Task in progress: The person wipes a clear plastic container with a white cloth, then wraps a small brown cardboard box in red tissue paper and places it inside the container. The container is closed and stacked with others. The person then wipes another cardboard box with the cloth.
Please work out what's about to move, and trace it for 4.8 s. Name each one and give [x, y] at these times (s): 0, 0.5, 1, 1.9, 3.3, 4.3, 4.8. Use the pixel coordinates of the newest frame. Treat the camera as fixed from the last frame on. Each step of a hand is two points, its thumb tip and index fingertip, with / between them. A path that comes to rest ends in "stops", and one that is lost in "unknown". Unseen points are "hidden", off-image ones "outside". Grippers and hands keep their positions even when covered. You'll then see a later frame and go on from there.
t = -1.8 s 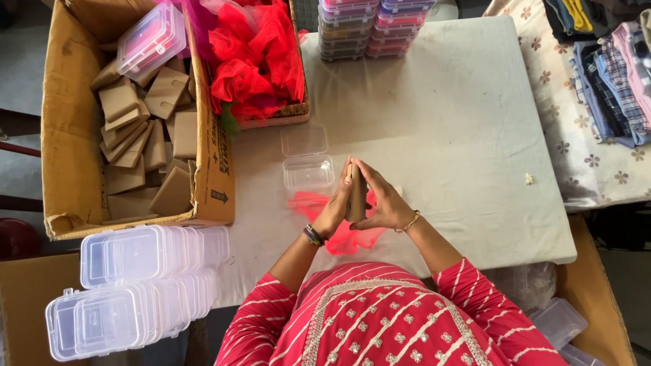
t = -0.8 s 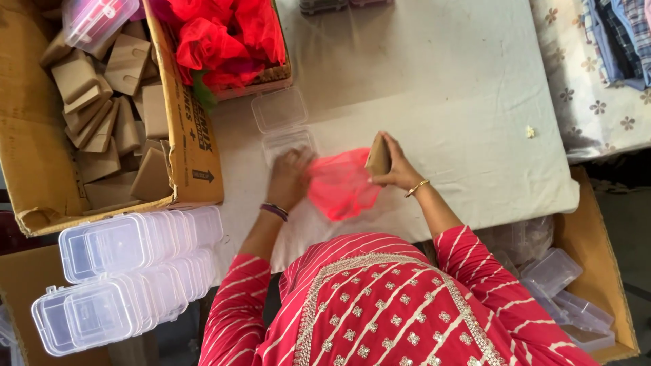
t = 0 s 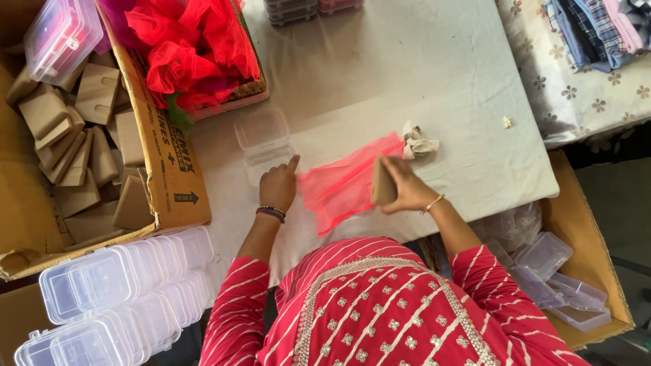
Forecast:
small brown cardboard box: [384, 182] [386, 162] [373, 124] [328, 162] [338, 152] stops
red tissue sheet: [348, 184] [348, 183] [338, 165] [325, 137] [330, 145] [333, 142] [339, 139]
clear plastic container with hinged lid: [267, 158] [234, 172] stops
left hand: [295, 177]/[293, 152] [302, 171]/[300, 155] [285, 140]/[284, 140] [325, 167]/[325, 156] [308, 198]/[302, 189] unknown
right hand: [382, 206]/[389, 147] [390, 189]/[382, 138] [376, 152]/[373, 102] [342, 183]/[333, 141] [377, 182]/[376, 176] [372, 145]/[372, 137] [383, 140]/[383, 129]

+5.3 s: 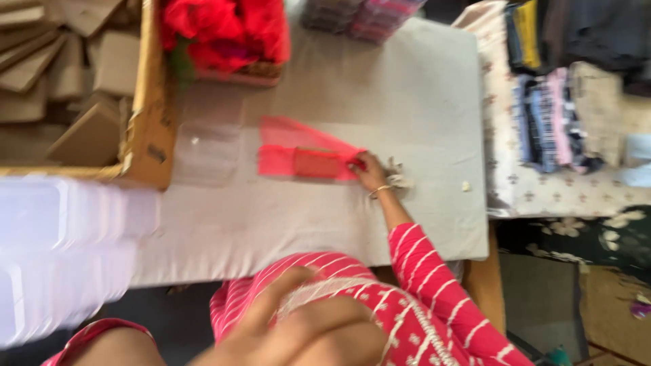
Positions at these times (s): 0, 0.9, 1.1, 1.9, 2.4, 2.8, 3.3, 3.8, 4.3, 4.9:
red tissue sheet: [305, 153] [305, 152] [301, 152] [313, 163] [314, 161] [313, 170] [312, 169] [308, 166] [326, 168] [327, 167]
left hand: [357, 346]/[377, 340] outside [184, 359]/[176, 357] [291, 148]/[302, 128] [300, 149]/[303, 138] [292, 156]/[298, 153] [294, 187]/[298, 173] [287, 164]/[278, 145] [297, 167]/[297, 163] [309, 172]/[310, 158]
right hand: [349, 165]/[350, 157] [346, 163]/[348, 158] [340, 162]/[344, 160] [347, 164]/[353, 153] [342, 149]/[343, 148] [347, 163]/[349, 163] [319, 191]/[326, 164] [311, 176]/[315, 173] [313, 176]/[314, 166] [350, 169]/[352, 163]

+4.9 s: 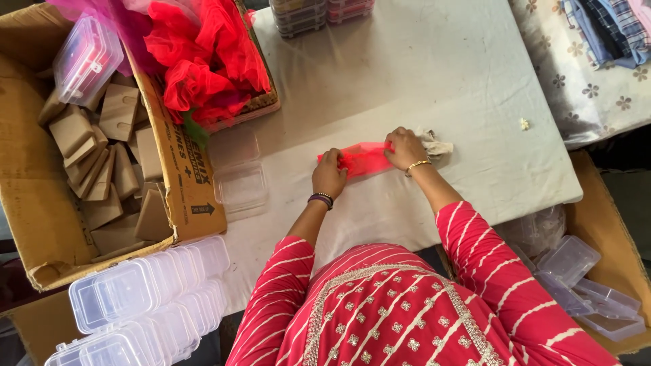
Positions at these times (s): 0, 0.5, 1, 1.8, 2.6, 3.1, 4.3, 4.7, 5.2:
red tissue sheet: [362, 159] [341, 162] [348, 163] [338, 160] [382, 134] [374, 149] [345, 185] stops
clear plastic container with hinged lid: [240, 186] [240, 186] [240, 186] [240, 186] [240, 186] [282, 191] [345, 183] stops
left hand: [344, 170]/[340, 157] [342, 166]/[334, 153] [338, 158]/[333, 161] [332, 168]/[318, 164] [290, 185]/[263, 168] [307, 202]/[311, 197] [317, 162]/[305, 153] [326, 174]/[326, 174] [334, 208]/[320, 168]
right hand: [388, 150]/[388, 144] [345, 161]/[343, 151] [350, 171]/[348, 151] [345, 181]/[336, 156] [394, 135]/[391, 125] [383, 153]/[386, 138] [367, 159]/[377, 145] [368, 162]/[363, 153] [354, 204]/[349, 172]

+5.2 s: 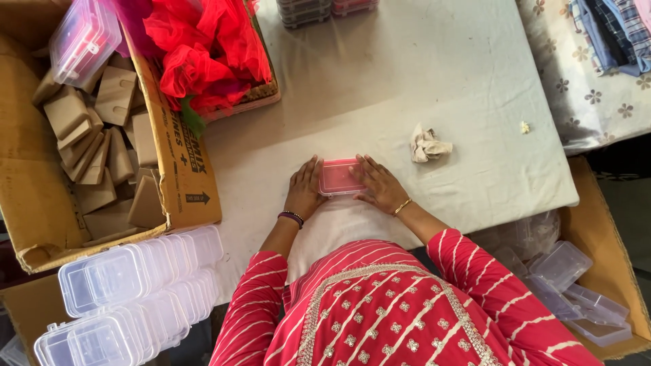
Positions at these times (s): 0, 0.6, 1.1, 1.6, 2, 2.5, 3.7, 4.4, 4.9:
red tissue sheet: [341, 176] [343, 172] [341, 171] [345, 175] [355, 128] outside outside stops
clear plastic container with hinged lid: [341, 177] [343, 174] [341, 173] [344, 176] [355, 132] outside outside stops
crumpled white cloth: [428, 145] [428, 145] [428, 145] [428, 145] [428, 145] [428, 145] [428, 145] [420, 167] [420, 165]
left hand: [332, 201]/[320, 160] [333, 179]/[325, 154] [326, 174]/[313, 168] [329, 173]/[326, 161] [309, 160]/[288, 143] [306, 171]/[295, 157] [303, 173]/[291, 159] [135, 92]/[81, 82] [126, 114]/[66, 90]
right hand: [353, 197]/[350, 165] [355, 195]/[351, 163] [361, 191]/[353, 167] [359, 193]/[360, 169] [370, 150]/[374, 131] outside [382, 100]/[387, 78] [416, 169]/[426, 150] [417, 170]/[427, 150]

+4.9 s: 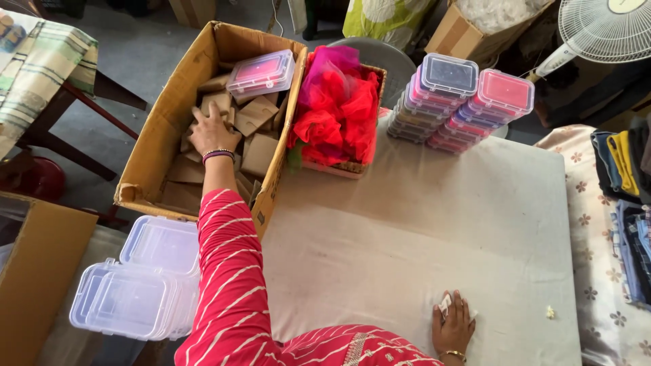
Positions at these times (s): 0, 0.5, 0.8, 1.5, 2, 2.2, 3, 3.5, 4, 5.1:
bunch of small brown cardboard boxes: [217, 110] [219, 108] [214, 91] [318, 233] [315, 236] [311, 235] [321, 238] [313, 229] [291, 197] [299, 192]
left hand: [237, 137]/[212, 101] [214, 128]/[206, 102] [231, 111]/[197, 91] [311, 220]/[297, 208] [313, 249]/[284, 216] [302, 243]/[280, 216] [330, 264]/[316, 226] [316, 241]/[305, 211] [301, 220]/[293, 193] [297, 203]/[297, 189]

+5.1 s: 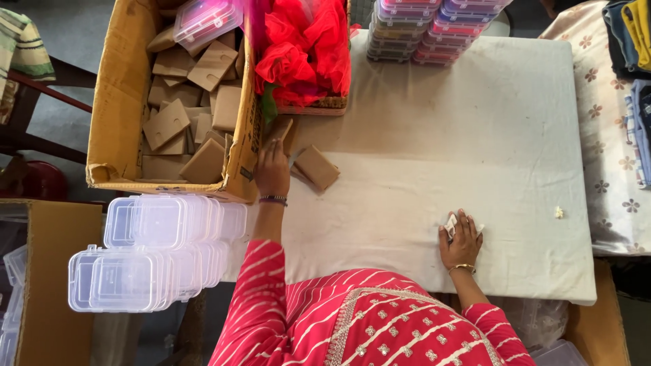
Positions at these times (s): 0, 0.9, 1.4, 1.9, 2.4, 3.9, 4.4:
crumpled white cloth: [453, 225] [452, 225] [451, 226] [452, 228] [455, 219] [386, 200] [357, 194]
bunch of small brown cardboard boxes: [279, 137] [280, 142] [273, 153] stops
small brown cardboard box: [317, 168] [317, 168] [324, 181] [283, 142] [315, 162] [409, 183] [358, 181]
left hand: [284, 152]/[280, 137] [293, 145]/[296, 129] [327, 200]/[317, 172] [292, 158]/[278, 130] [317, 176]/[312, 172] [377, 174]/[407, 170] [359, 186]/[356, 186]
right hand: [441, 227]/[453, 213] [441, 229]/[451, 215] [441, 230]/[450, 215] [441, 232]/[451, 218] [442, 220]/[454, 209] [393, 208]/[390, 181] [506, 81]/[484, 73]

